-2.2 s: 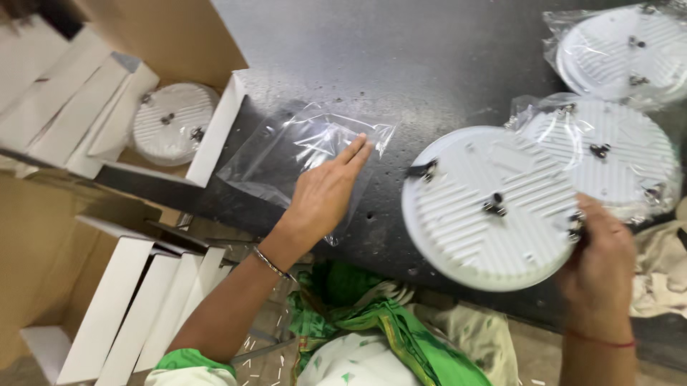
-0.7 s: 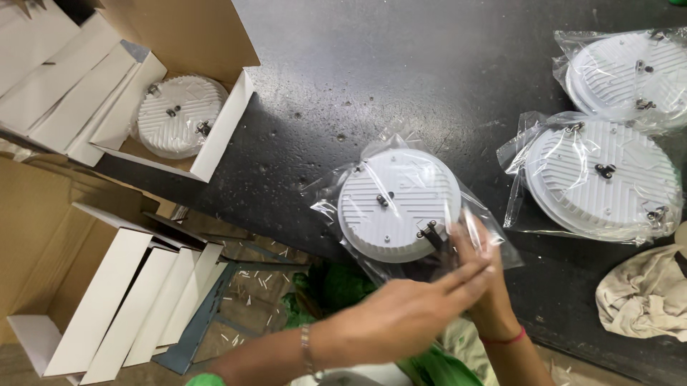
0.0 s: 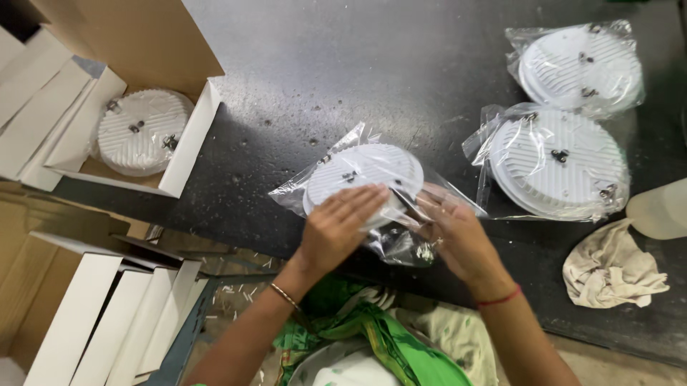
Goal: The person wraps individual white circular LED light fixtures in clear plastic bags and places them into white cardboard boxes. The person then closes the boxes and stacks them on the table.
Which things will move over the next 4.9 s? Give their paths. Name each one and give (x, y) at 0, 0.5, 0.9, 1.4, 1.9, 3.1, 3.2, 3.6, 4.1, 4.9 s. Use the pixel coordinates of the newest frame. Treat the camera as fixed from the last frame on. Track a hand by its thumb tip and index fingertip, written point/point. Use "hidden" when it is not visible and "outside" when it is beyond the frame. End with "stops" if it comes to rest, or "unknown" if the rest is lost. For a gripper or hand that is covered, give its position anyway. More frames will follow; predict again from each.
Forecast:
white round LED light fixture: (363, 184) (371, 176) (374, 182) (370, 192) (381, 201) (360, 192) (358, 189) (370, 176) (454, 78) (463, 60)
clear plastic bag: (370, 195) (383, 170) (391, 182) (390, 210) (387, 212) (371, 198) (372, 194) (371, 174) (444, 84) (453, 59)
left hand: (373, 214)/(385, 192) (337, 154)/(334, 141) (361, 157)/(357, 146) (354, 183)/(358, 167) (357, 183)/(358, 177) (355, 207)/(374, 188) (355, 210)/(370, 185) (369, 207)/(345, 134) (275, 221)/(226, 178) (267, 206)/(245, 185)
right hand: (424, 199)/(408, 188) (430, 143)/(413, 125) (410, 172)/(388, 137) (387, 207)/(379, 169) (387, 188)/(387, 169) (381, 181)/(377, 170) (378, 184)/(373, 169) (383, 177)/(370, 132) (506, 43)/(499, 35) (441, 104)/(428, 85)

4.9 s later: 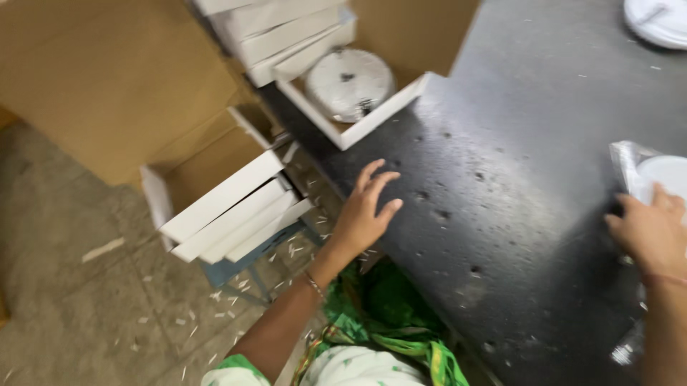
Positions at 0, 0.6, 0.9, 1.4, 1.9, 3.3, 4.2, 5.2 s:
white round LED light fixture: (668, 191) (657, 197) (657, 197) (672, 199) outside (537, 238) (537, 238) hidden
clear plastic bag: (657, 184) (647, 194) (647, 194) (664, 194) outside (538, 236) (538, 236) hidden
white cardboard box: (204, 172) (201, 170) (275, 178) (492, 201) (532, 190) (556, 211) (583, 218) (574, 230)
left hand: (401, 202)/(397, 173) (238, 172)/(220, 167) (291, 211)/(276, 186) (483, 326)/(510, 327) (510, 289)/(522, 286) (476, 226)/(466, 183) (499, 158)/(530, 130) (482, 221)/(506, 159)
right hand: (611, 218)/(610, 192) (518, 256)/(517, 243) (551, 248)/(564, 232) (639, 213)/(655, 200) outside (643, 218)/(641, 214) outside (656, 322)/(679, 283)

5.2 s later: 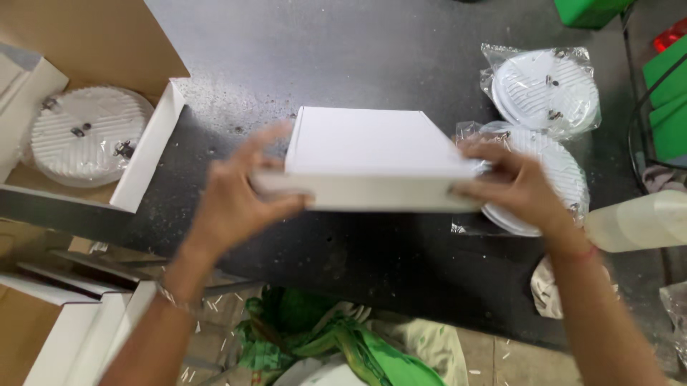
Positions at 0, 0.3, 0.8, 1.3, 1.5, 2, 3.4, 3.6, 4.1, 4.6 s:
white cardboard box: (370, 161) (372, 85) (376, 73) (378, 69) (377, 68) (371, 72) (375, 74) (375, 74) (351, 85) (327, 50)
white cardboard box: (86, 113) (86, 113) (86, 113) (86, 113) (86, 113) (86, 113) (86, 113) (86, 113) (86, 113) (195, 143)
bagged white LED light fixture: (90, 136) (90, 136) (90, 136) (90, 136) (90, 136) (90, 136) (90, 136) (90, 136) (90, 136) (203, 177)
left hand: (305, 198)/(288, 131) (311, 70)/(281, 18) outside outside outside (291, 30)/(289, 8) (283, 87)/(282, 82) (294, 88)/(293, 85) (184, 175)/(146, 154) (284, 208)/(275, 206)
right hand: (459, 190)/(458, 150) (467, 54)/(480, 23) (503, 10)/(497, 3) (494, 15)/(488, 2) (493, 15)/(488, 1) (467, 51)/(479, 8) (375, 230)/(365, 218) (433, 104)/(482, 71) (409, 100)/(420, 84) (416, 76)/(410, 43)

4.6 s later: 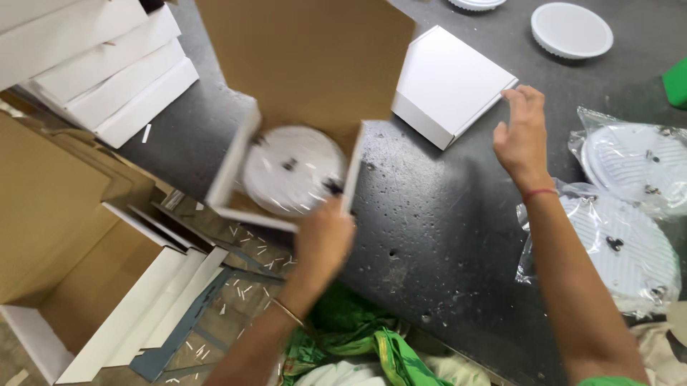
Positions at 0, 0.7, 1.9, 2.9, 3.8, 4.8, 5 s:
white cardboard box: (298, 139) (423, 167) (420, 206) (443, 135) (448, 131) (461, 176) (473, 77)
bagged white LED light fixture: (294, 169) (406, 204) hidden hidden hidden hidden hidden
left hand: (351, 215)/(342, 212) (366, 51)/(354, 46) (350, 270)/(354, 211) (369, 73)/(366, 72) (391, 71)/(390, 54) (387, 179)/(418, 159) (375, 107)/(341, 51)
right hand: (504, 124)/(505, 93) (530, 100)/(540, 91) (467, 292)/(474, 231) (569, 119)/(563, 101) (557, 115)/(568, 89) (522, 186)/(498, 175) (546, 87)/(539, 71)

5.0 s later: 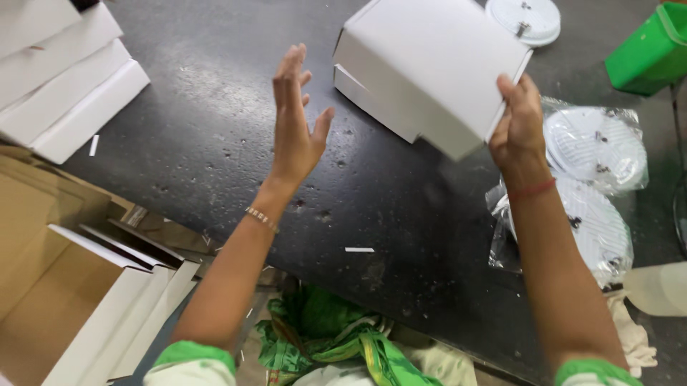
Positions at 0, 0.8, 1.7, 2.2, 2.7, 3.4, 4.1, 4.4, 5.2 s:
white cardboard box: (370, 107) (402, 104) stops
white cardboard box: (435, 70) (419, 54) (423, 66) stops
white cardboard box: hidden hidden hidden hidden (272, 155) (365, 150) (374, 165) (368, 157) (379, 160)
bagged white LED light fixture: (574, 227) (574, 227) (574, 227) (574, 227) (564, 223) (561, 232) (403, 191) (367, 193) (376, 203)
left hand: (342, 104)/(301, 48) (364, 75)/(347, 45) unknown
right hand: (504, 77)/(497, 61) (467, 71)/(463, 71) (492, 109)/(481, 114) (476, 171)/(470, 163) (579, 220)/(611, 219) (561, 302)/(575, 273) (432, 228)/(444, 198) (365, 249)/(367, 207) (422, 193)/(415, 170)

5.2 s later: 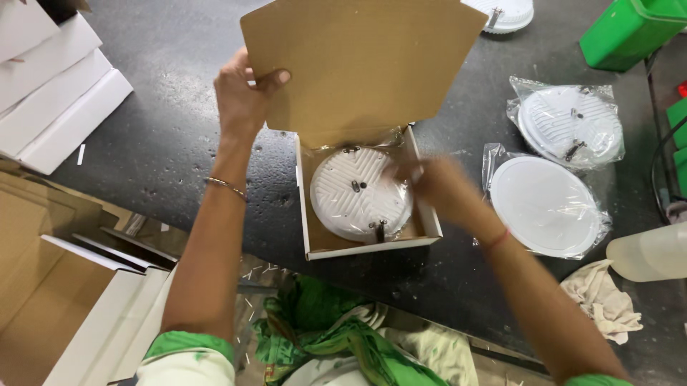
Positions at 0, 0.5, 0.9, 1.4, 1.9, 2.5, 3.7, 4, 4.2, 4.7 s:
white cardboard box: (363, 150) (366, 152) (372, 193) (364, 190) (365, 119) (368, 101) (370, 108) stops
left hand: (287, 71)/(276, 57) (299, 78)/(283, 67) (291, 172)/(305, 173) (316, 258)/(313, 204) (303, 111)/(253, 51) (286, 17)/(286, 24) (296, 99)/(269, 69) (269, 105)/(268, 107) (279, 119)/(271, 109) (279, 139)/(281, 138)
right hand: (406, 180)/(397, 158) (434, 90)/(440, 69) (449, 173)/(436, 159) (425, 256)/(421, 200) (461, 107)/(463, 84) (487, 49)/(480, 37) (447, 102)/(462, 92) (453, 98)/(461, 90) (450, 93)/(455, 86) (449, 90)/(457, 79)

